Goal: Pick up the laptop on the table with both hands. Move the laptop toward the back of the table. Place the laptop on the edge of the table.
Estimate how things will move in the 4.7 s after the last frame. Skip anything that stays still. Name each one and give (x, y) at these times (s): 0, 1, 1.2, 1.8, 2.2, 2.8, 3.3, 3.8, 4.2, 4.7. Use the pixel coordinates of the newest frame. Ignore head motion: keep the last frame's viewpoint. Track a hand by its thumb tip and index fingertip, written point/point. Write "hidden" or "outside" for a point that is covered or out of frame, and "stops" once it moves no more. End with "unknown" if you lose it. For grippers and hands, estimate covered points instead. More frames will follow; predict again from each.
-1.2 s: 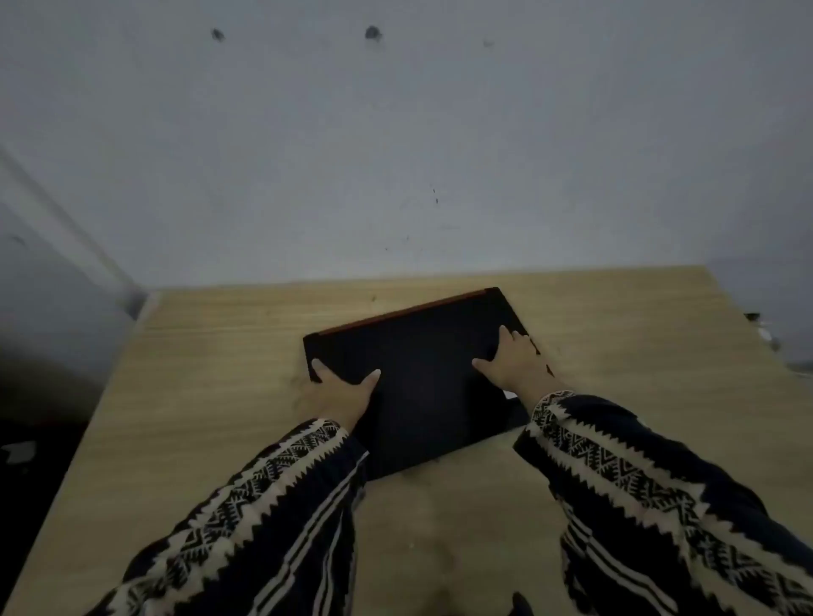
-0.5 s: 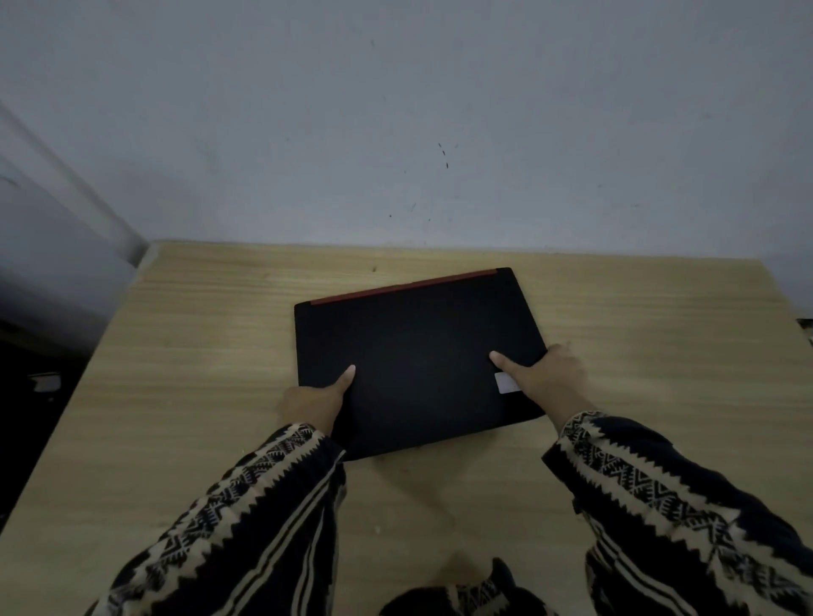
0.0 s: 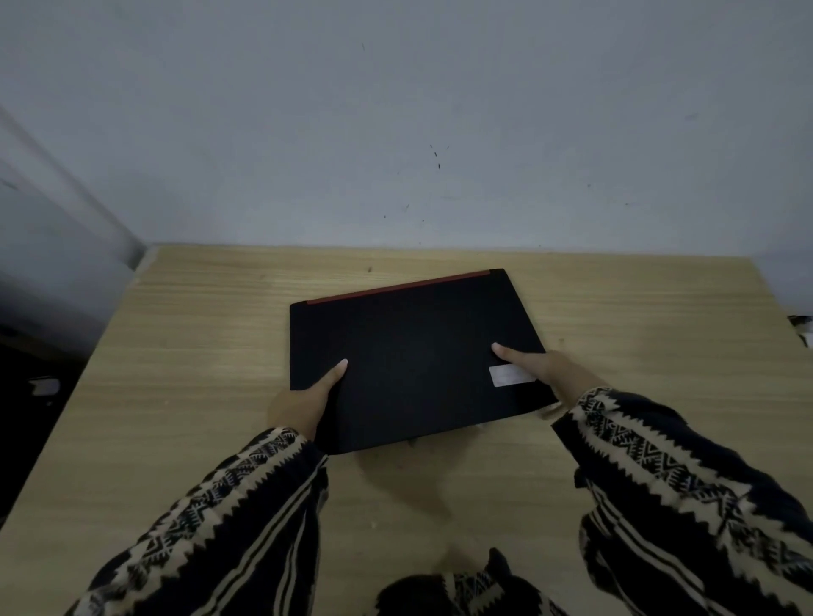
black laptop with red trim: (414, 356) (404, 349) (402, 345) (400, 348) (423, 334) (544, 336) (671, 317) (707, 311) (698, 309) (698, 306)
left hand: (349, 361)/(324, 392) (329, 383)/(342, 387) (333, 374)/(346, 377) (336, 392)/(348, 388) (363, 394)/(365, 377) (478, 392)/(473, 373) (609, 352)/(597, 348) (663, 339)/(655, 347) (662, 346)/(652, 357) (655, 327)/(653, 354)

